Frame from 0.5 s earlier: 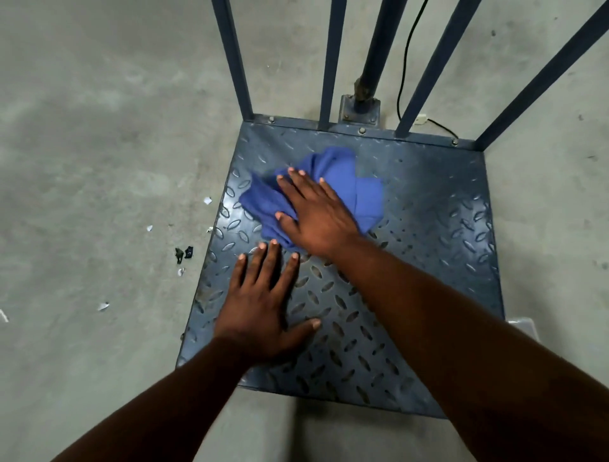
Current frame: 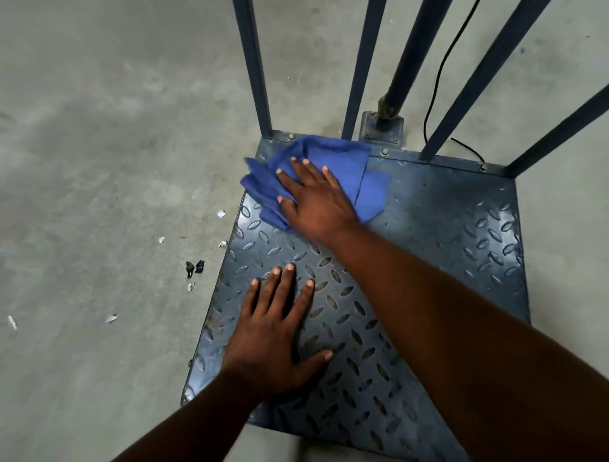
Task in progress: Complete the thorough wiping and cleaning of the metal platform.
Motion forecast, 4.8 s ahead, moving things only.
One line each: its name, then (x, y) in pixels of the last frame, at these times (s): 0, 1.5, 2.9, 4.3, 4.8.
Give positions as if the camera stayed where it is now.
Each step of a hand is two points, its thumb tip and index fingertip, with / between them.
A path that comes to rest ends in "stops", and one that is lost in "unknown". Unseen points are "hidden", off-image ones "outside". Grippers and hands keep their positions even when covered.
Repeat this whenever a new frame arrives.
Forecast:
blue cleaning cloth: (316, 181) (524, 221) (444, 291) (450, 268) (470, 271)
left hand: (328, 348)/(306, 280) (432, 332)/(421, 172) (377, 393)/(396, 267) (375, 388)/(392, 263) (372, 384)/(393, 262)
right hand: (284, 197)/(284, 174) (558, 273)/(538, 231) (430, 290)/(442, 257) (445, 275)/(460, 241) (466, 281)/(479, 251)

